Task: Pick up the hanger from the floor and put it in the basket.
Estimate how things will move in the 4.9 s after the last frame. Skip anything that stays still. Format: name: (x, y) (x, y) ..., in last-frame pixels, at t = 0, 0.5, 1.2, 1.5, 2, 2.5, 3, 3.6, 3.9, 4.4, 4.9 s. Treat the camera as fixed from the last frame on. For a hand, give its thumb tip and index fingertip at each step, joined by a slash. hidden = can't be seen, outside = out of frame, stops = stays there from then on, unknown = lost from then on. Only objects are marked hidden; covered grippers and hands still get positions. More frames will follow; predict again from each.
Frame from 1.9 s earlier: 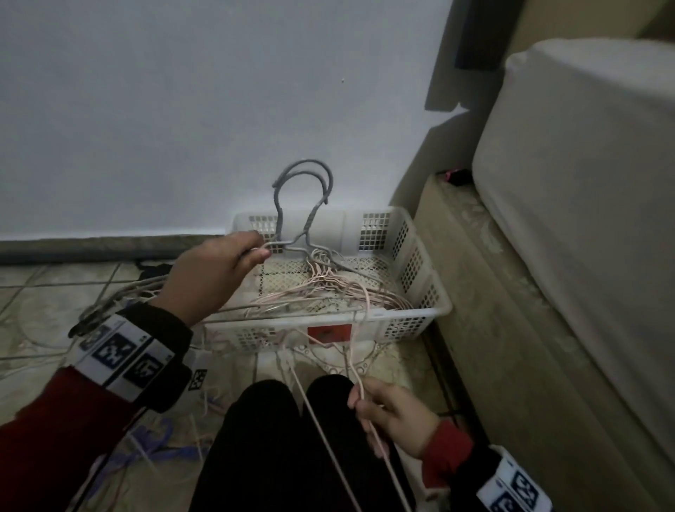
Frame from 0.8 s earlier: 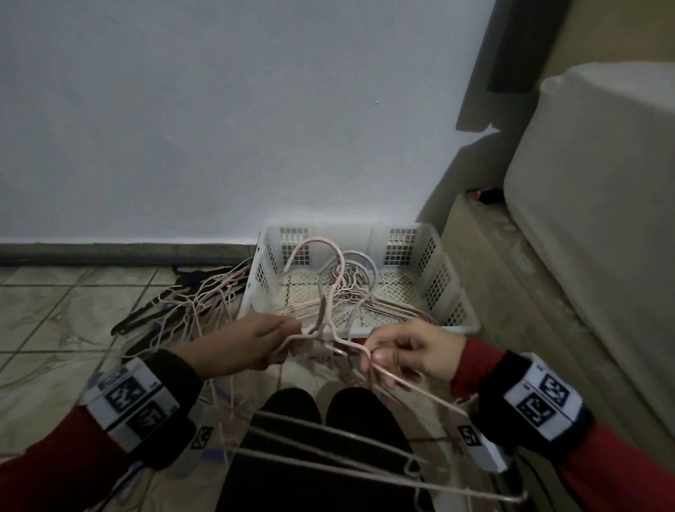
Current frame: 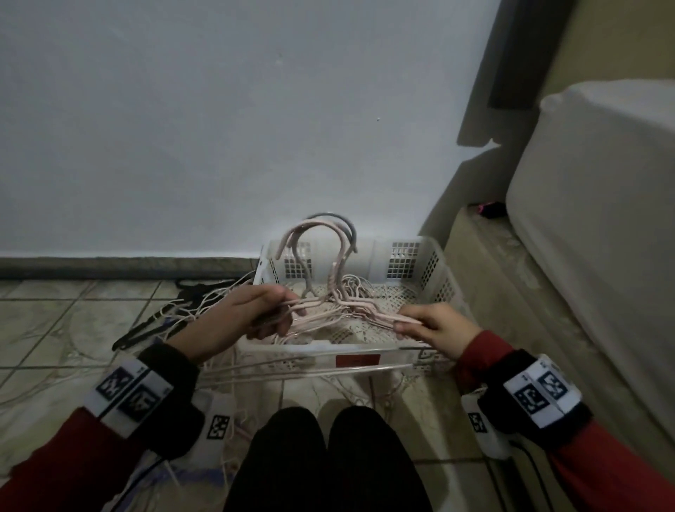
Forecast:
bunch of grey and pink wire hangers: (327, 327) (359, 279) (352, 333) (351, 339) (342, 334) (349, 331) stops
pink wire hanger: (335, 331) (367, 278) (351, 325) (350, 330) (340, 328) hidden hidden hidden hidden hidden hidden
bunch of pink and grey wire hangers: hidden hidden hidden hidden hidden (45, 453) (45, 453) (45, 453) (45, 453) (134, 389) (152, 347)
left hand: (294, 292)/(305, 314) (300, 269)/(302, 270) (309, 305)/(310, 305) (303, 320)/(302, 323) (276, 287)/(282, 282) (140, 400)/(148, 386) (128, 494)/(128, 486) (90, 507)/(92, 495) outside outside (144, 471)/(134, 478)
right hand: (389, 327)/(397, 338) (416, 263)/(417, 268) (408, 312)/(399, 304) (400, 317)/(399, 315) (368, 311)/(367, 309) (233, 346)/(225, 344) (187, 425)/(171, 417) (178, 434)/(184, 437) (182, 427)/(188, 434) (191, 421)/(194, 423) (201, 356)/(201, 367)

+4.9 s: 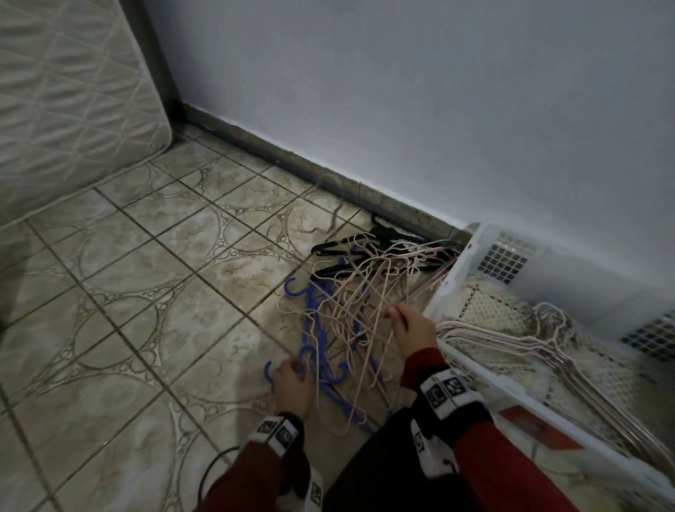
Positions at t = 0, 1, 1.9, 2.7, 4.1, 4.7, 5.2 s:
bunch of pink and grey wire hangers: (369, 285) (401, 300) (395, 304) (367, 302) (411, 290) (422, 288) (410, 273)
grey wire hanger: hidden hidden hidden hidden (352, 326) (359, 302) (355, 279)
left hand: (307, 367)/(298, 364) (361, 359)/(357, 367) (326, 381)/(304, 372) (352, 310)/(364, 317) (363, 357)/(356, 366) (365, 330)/(371, 336) (364, 279)/(374, 291)
right hand: (392, 310)/(385, 318) (424, 352)/(421, 366) (419, 354)/(410, 362) (381, 354)/(380, 367) (433, 345)/(422, 352) (443, 347)/(428, 357) (440, 342)/(422, 354)

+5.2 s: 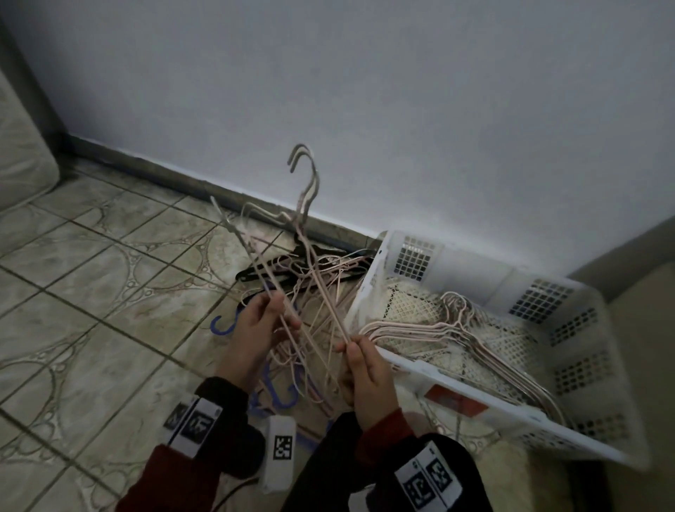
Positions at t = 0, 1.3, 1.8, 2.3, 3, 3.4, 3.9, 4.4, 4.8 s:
bunch of pink and grey wire hangers: (306, 280) (361, 279) (379, 281) (399, 285) (412, 311) (451, 301) (552, 317) (592, 310) (636, 296)
grey wire hanger: (269, 296) (264, 295) (267, 290) (268, 288) (241, 277) (283, 273) (345, 270) (425, 247) (441, 235)
left hand: (278, 294)/(288, 304) (244, 293)/(264, 298) (220, 300)/(237, 315) (207, 310)/(223, 318) (184, 306)/(201, 308) (212, 299)/(231, 290) (288, 270)/(296, 268) (380, 237)/(388, 251) (402, 235)/(418, 250)
right hand: (352, 339)/(337, 354) (430, 351)/(414, 360) (494, 371)/(451, 367) (519, 381)/(477, 376) (500, 377)/(469, 368) (545, 379)/(536, 378) outside/(662, 406) outside/(664, 415) outside

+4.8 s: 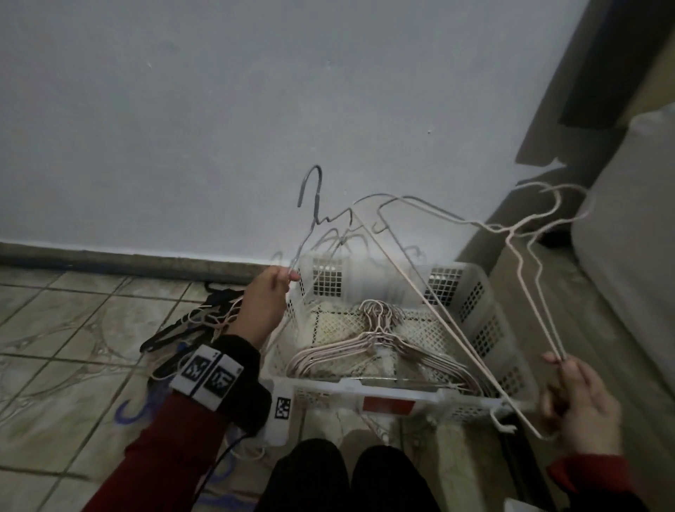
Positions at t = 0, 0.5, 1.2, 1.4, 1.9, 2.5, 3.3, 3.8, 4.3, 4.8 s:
bunch of pink and grey wire hangers: (475, 274) (406, 302) (371, 316) (391, 335) (387, 336) (392, 341) (383, 359) stops
grey wire hanger: (322, 259) (393, 296) (372, 316) (392, 335) (383, 332) (391, 336) (381, 354) hidden hidden hidden
bunch of pink plastic and wire hangers: hidden hidden hidden hidden hidden (242, 336) (242, 336) (242, 336) (242, 336) (236, 348)
left hand: (286, 267)/(304, 277) (390, 289)/(404, 291) (361, 344)/(368, 330) (347, 359)/(354, 349) (333, 330)/(337, 319) (348, 325)/(344, 320) (336, 336)/(337, 328) (201, 361)/(207, 349) (189, 424)/(189, 420) (201, 404)/(203, 410)
right hand: (567, 355)/(544, 358) (409, 368)/(400, 370) (433, 343)/(454, 301) (439, 323)/(458, 273) (439, 325)/(443, 331) (435, 333)/(431, 336) (428, 348)/(425, 339) (292, 334)/(283, 331) (224, 412)/(223, 402) (210, 399)/(224, 382)

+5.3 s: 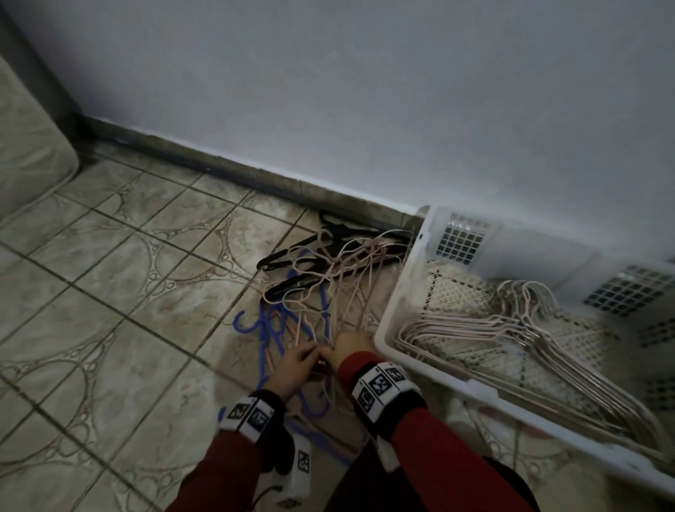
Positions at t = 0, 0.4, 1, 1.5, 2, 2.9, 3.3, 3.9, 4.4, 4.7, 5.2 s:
bunch of pink plastic and wire hangers: (343, 296) (329, 298) (353, 275) (549, 349) (591, 327) (497, 356) (501, 351) (494, 348) (508, 346) (506, 361) (506, 361)
left hand: (319, 349)/(332, 353) (306, 304)/(323, 323) (378, 309)/(360, 314) (512, 373)/(508, 371) (505, 289)/(499, 293) (458, 321)/(456, 314) (456, 323)/(456, 318) (452, 325)/(453, 319) (458, 309)/(457, 308) (445, 336)/(440, 333) (443, 317)/(442, 311)
right hand: (325, 344)/(342, 352) (305, 366)/(321, 350) (405, 341)/(433, 294) outside outside (596, 386)/(589, 372) (574, 364)/(573, 353) (556, 344)/(547, 330) (588, 340)/(578, 339) (574, 378)/(556, 369) (563, 361)/(547, 350)

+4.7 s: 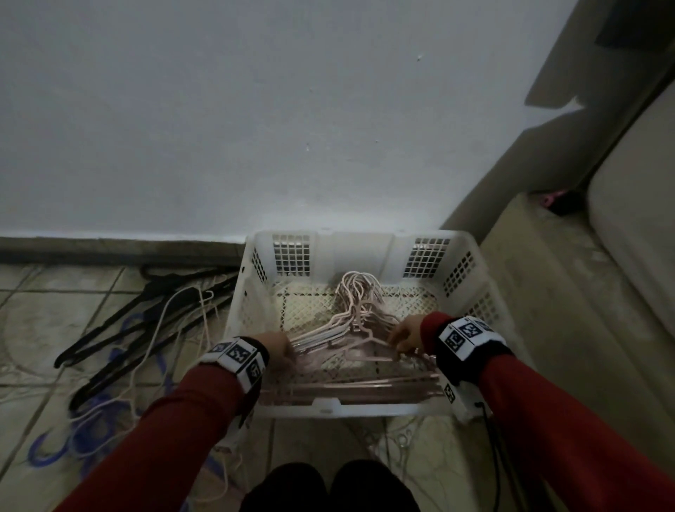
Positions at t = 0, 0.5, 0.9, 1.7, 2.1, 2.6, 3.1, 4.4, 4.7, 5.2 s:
bunch of pink plastic and wire hangers: (359, 354) (356, 354) (362, 340) stops
pair of pink and grey hangers: (177, 354) (177, 354) (177, 354) (168, 399) (204, 372) (174, 376) (176, 380) (179, 371) (83, 403) (39, 434)
pale pink wire hanger: hidden hidden hidden hidden hidden (143, 431) (158, 398) (131, 426) outside outside
left hand: (292, 359)/(291, 356) (272, 348)/(276, 339) (69, 447)/(92, 426) (166, 488)/(181, 475) (134, 480)/(152, 456) (139, 428)/(122, 431) (182, 401)/(178, 414) (102, 413)/(103, 432) outside outside
right hand: (401, 349)/(390, 346) (384, 342)/(375, 336) (196, 382)/(182, 380) (180, 484)/(175, 460) (207, 468)/(206, 454) (187, 431)/(168, 450) (198, 436)/(187, 460) (212, 426)/(193, 452) (115, 459)/(94, 503) outside

